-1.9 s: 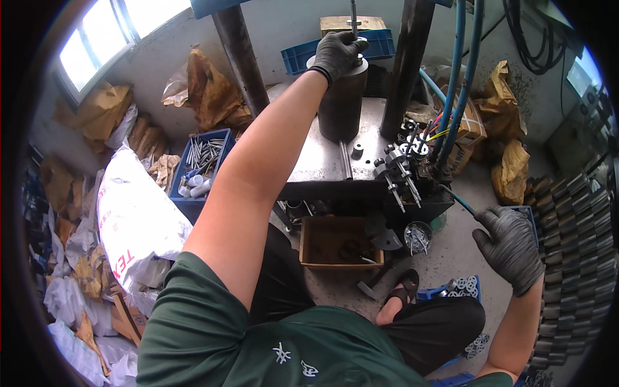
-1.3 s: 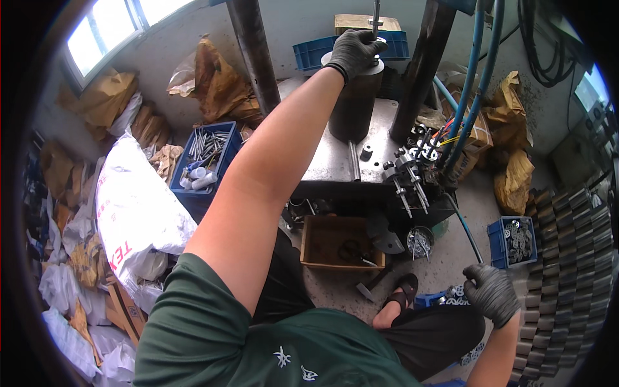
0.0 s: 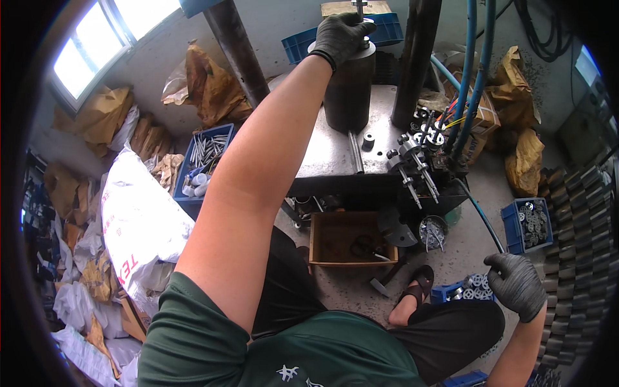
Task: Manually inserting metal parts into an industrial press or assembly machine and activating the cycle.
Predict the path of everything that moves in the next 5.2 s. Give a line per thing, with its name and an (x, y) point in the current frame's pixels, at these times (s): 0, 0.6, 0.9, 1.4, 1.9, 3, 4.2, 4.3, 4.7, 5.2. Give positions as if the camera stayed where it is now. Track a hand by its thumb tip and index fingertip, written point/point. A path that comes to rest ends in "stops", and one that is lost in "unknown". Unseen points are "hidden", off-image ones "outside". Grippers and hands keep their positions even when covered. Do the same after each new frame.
blue press lever with chrome ball knob: (484, 219) (484, 215) (509, 178) (486, 210) (484, 212) (486, 223) (510, 163) (510, 155) (512, 185) (510, 223)
steel shaft with rotor disc: (361, 24) (361, 25) (361, 24) (362, 24) (361, 24) (361, 25) (360, 25) (360, 24) (349, 41) (388, 241)
left hand: (376, 28)/(362, 22) (375, 26)/(363, 23) (376, 28)/(363, 23) (378, 28)/(361, 22) (377, 27)/(359, 21) (373, 30)/(363, 24) (372, 40)/(369, 27) (365, 43)/(373, 34) (364, 37)/(362, 19) (393, 239)/(411, 224)
right hand: (494, 273)/(490, 260) (501, 264)/(496, 249) (554, 134)/(554, 118) (509, 246)/(506, 231) (500, 260)/(496, 246) (493, 273)/(490, 262) (542, 100)/(541, 90) (534, 84)/(535, 77) (520, 90)/(526, 91) (463, 231)/(439, 234)

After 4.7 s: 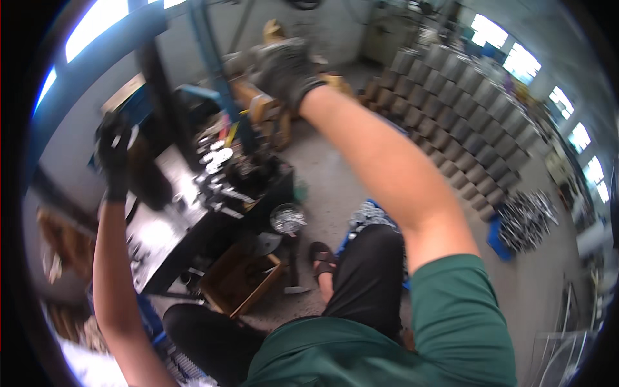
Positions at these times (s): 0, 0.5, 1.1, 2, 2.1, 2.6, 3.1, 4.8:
blue press lever with chrome ball knob: (286, 139) (304, 166) stops
steel shaft with rotor disc: (118, 140) (237, 260) (257, 243) (275, 234) (416, 252) (450, 307) (474, 298) hidden
left hand: (125, 128)/(118, 114) (241, 255)/(239, 236) (256, 253)/(257, 242) (233, 220)/(236, 214) (239, 227)/(242, 224) (226, 243)/(227, 236) (225, 247)/(227, 239) unknown
right hand: (245, 67)/(253, 62) (288, 203)/(274, 221) (260, 232)/(256, 247) (338, 234)/(324, 232) (437, 240)/(407, 237) (462, 297)/(457, 299) (474, 291)/(476, 290) (275, 274)/(271, 269)

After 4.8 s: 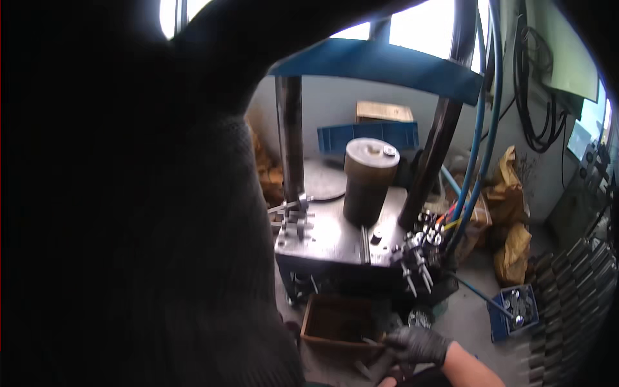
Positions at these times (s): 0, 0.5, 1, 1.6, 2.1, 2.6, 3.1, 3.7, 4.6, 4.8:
steel shaft with rotor disc: (294, 204) (291, 207) (291, 214) (344, 227) (350, 223) (356, 232) (356, 235) (352, 236) (378, 128) (381, 130)
left hand: (335, 358)/(128, 80) (282, 213)/(288, 214) (301, 199)/(305, 202) (353, 225)/(355, 221) (358, 229)/(352, 225) (357, 232)/(357, 223) (360, 239)/(356, 238) (353, 249)/(353, 237) (389, 134)/(384, 120) (391, 138)/(384, 121)
right hand: (387, 352)/(386, 346) (386, 347)/(384, 340) (395, 350)/(391, 341) (384, 318)/(382, 305) (381, 240)/(383, 235) (393, 210)/(398, 207) (392, 154)/(397, 151) (392, 204)/(399, 199) (369, 338)/(365, 330) (376, 346)/(369, 332)

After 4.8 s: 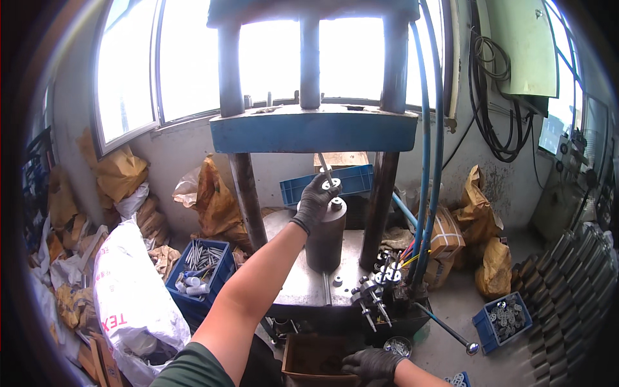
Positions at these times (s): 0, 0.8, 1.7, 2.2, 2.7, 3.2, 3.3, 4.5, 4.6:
blue press lever with chrome ball knob: (444, 326) (434, 320) (434, 331) (434, 329) (442, 310) (441, 312) (433, 325) (431, 329) (433, 332)
left hand: (340, 189)/(333, 174) (345, 193)/(342, 176) (346, 194)/(343, 175) (346, 195)/(344, 178) (348, 191)/(344, 184) stops
right hand: (349, 375)/(343, 363) (415, 355)/(418, 336) (437, 373)/(443, 370) (439, 368)/(441, 361) (470, 295)/(467, 286) (461, 304)/(462, 295) (443, 353)/(443, 345) (440, 366)/(440, 358) (439, 369)/(440, 361)

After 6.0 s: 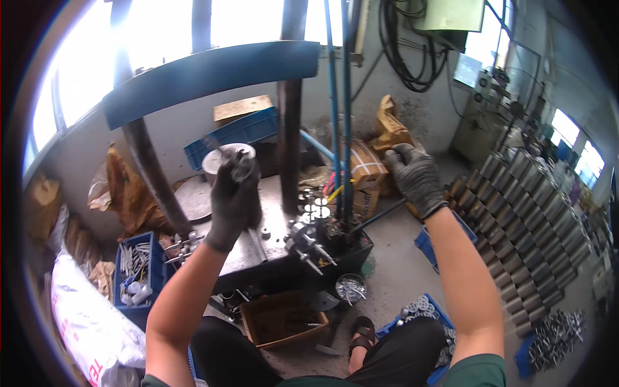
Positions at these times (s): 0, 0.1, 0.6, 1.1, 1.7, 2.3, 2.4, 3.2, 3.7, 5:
blue press lever with chrome ball knob: (381, 214) (390, 221) (398, 251) stops
steel shaft with rotor disc: (242, 168) (255, 216) (311, 327) (388, 326) outside outside outside hidden hidden hidden
steel shaft with rotor disc: hidden hidden hidden hidden hidden hidden hidden (189, 256) (187, 255) (231, 235)
left hand: (252, 181)/(243, 159) (263, 228)/(252, 202) (316, 321)/(320, 307) (292, 296)/(303, 286) (282, 322)/(294, 319) (280, 326)/(291, 321) (279, 326)/(291, 322) (283, 336)/(295, 322) (197, 252)/(199, 248) (241, 237)/(240, 235)
right hand: (391, 154)/(395, 151) (399, 170)/(402, 166) (339, 300)/(325, 308) (414, 305)/(387, 309) outside outside outside (479, 376)/(484, 381) (476, 349)/(482, 348) (277, 255)/(273, 249)

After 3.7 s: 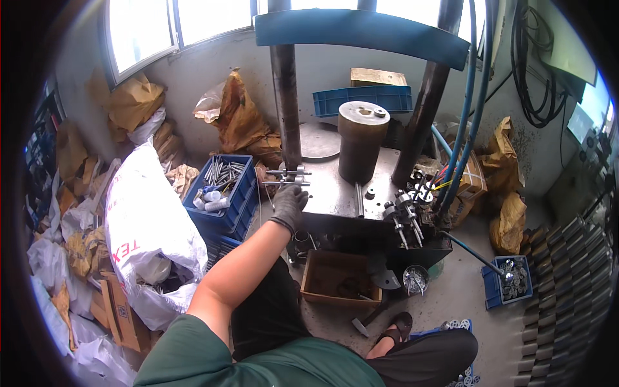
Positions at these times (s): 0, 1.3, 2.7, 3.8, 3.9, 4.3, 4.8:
steel shaft with rotor disc: (288, 183) (339, 182) (343, 189) (355, 148) (369, 112) (376, 92) (378, 96)
left hand: (298, 184)/(301, 182) (348, 187)/(344, 186) (346, 194)/(343, 196) (362, 163)/(361, 142) (375, 131)/(375, 111) (385, 99)/(378, 86) (381, 112)/(382, 99)
right hand: outside (374, 215)/(373, 208) (385, 114)/(391, 112) (373, 294)/(371, 287) (374, 291)/(370, 283) (375, 285)/(374, 280) (385, 301)/(374, 281)

